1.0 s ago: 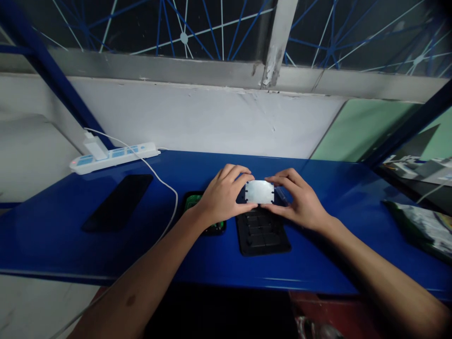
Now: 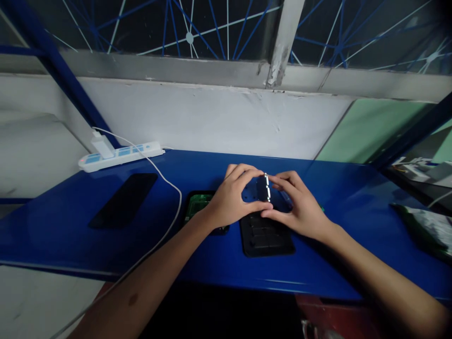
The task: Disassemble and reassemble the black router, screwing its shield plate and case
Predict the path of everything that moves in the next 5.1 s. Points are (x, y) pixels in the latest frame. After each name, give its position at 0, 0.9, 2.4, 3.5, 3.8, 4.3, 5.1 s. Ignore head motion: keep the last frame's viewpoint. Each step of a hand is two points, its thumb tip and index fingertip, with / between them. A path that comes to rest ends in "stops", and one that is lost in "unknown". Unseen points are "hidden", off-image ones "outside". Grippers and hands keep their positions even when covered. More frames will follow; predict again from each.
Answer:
silver metal shield plate with yellow pad: (264, 189) (263, 193) (270, 219) (265, 224) stops
screwdriver with clear and red handle: (286, 197) (286, 197) (283, 190) (283, 188) (292, 179) (296, 176) (272, 181)
left hand: (272, 208)/(267, 178) (261, 205)/(262, 181) (271, 237)/(265, 214) (261, 241)/(255, 218) (265, 241)/(256, 219) (264, 240)/(256, 220) (241, 175)/(243, 179)
right hand: (263, 217)/(265, 177) (267, 205)/(268, 182) (274, 193)/(275, 184) (280, 190)/(273, 181) (283, 181)/(279, 167) (295, 177)/(302, 163) (277, 181)/(288, 175)

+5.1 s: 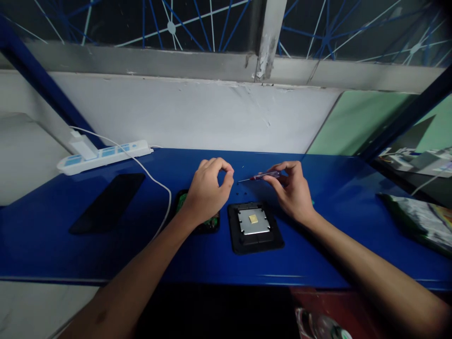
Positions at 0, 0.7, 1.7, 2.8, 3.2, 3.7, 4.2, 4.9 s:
screwdriver with clear and red handle: (260, 176) (262, 177) (278, 184) stops
left hand: (229, 171)/(232, 176) (230, 176)/(234, 181) (259, 221)/(257, 216) (260, 224)/(258, 214) (261, 228)/(261, 218) stops
right hand: (266, 176)/(277, 170) (269, 175)/(281, 168) (282, 167)/(288, 159) stops

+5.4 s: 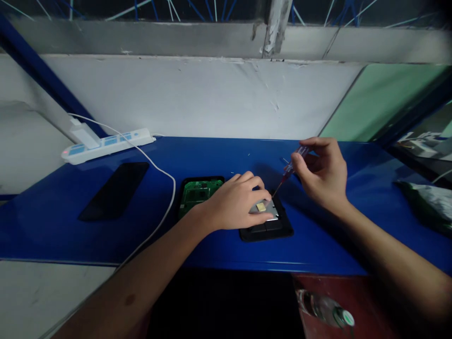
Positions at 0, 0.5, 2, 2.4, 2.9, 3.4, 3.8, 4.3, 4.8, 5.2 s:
left hand: (271, 215)/(268, 204) (271, 213)/(268, 204) (258, 234)/(252, 196) (255, 246)/(249, 201) stops
right hand: (291, 156)/(301, 145) (291, 156)/(300, 144) (283, 171)/(289, 147) (293, 167)/(290, 138) (295, 166)/(290, 136) (278, 173)/(280, 149) (289, 167)/(287, 139) (299, 166)/(285, 144) (279, 171)/(281, 155) (285, 169)/(283, 144)

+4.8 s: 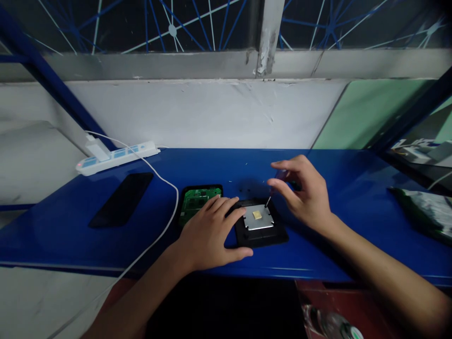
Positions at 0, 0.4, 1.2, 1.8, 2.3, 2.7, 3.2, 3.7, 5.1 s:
screwdriver with clear and red handle: (276, 182) (272, 183) (276, 184) (275, 186) (274, 184) (274, 185) (274, 185) (269, 175) (289, 193)
right hand: (270, 181)/(271, 166) (275, 178)/(271, 157) (271, 180)/(269, 165) (274, 177)/(270, 165) (281, 176)/(274, 152) (279, 175)/(274, 158) (277, 178)/(275, 155) (276, 169)/(280, 157) (298, 174)/(297, 167)

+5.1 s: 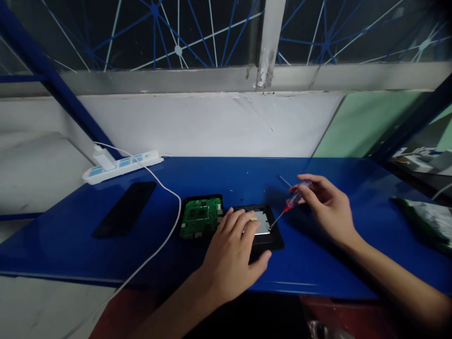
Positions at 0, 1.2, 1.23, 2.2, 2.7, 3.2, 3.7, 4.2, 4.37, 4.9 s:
screwdriver with clear and red handle: (290, 203) (289, 205) (290, 205) (291, 206) (290, 206) (289, 207) (289, 208) (280, 208) stops
left hand: (268, 250)/(263, 226) (270, 254)/(270, 230) (270, 254)/(270, 230) (270, 252)/(271, 232) (268, 251)/(271, 232) (269, 251)/(270, 233) (268, 251)/(271, 233) (270, 252)/(261, 224) (261, 255)/(252, 217) (249, 260)/(245, 211)
right hand: (298, 185)/(297, 178) (295, 187)/(295, 179) (295, 186)/(295, 178) (297, 188)/(298, 178) (296, 191)/(298, 180) (297, 190)/(298, 180) (297, 197)/(296, 179) (284, 203)/(277, 179) (294, 200)/(283, 177) (283, 208)/(283, 187)

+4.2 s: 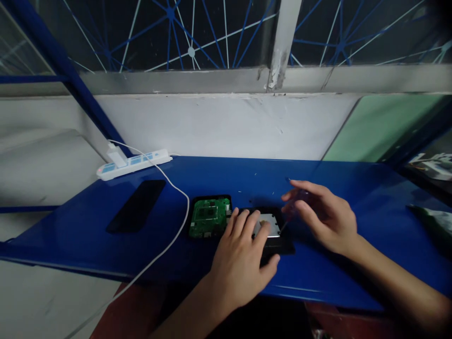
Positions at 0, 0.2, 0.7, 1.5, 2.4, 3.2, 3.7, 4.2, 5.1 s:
left hand: (280, 256)/(271, 227) (270, 258)/(261, 219) (257, 263)/(254, 213) (260, 265)/(253, 216) stops
right hand: (296, 207)/(290, 182) (307, 204)/(297, 180) (296, 211)/(297, 190) (303, 206)/(296, 181) (301, 205)/(300, 177) (304, 209)/(300, 180) (306, 205)/(295, 183) (301, 209)/(295, 191) (301, 207)/(300, 179)

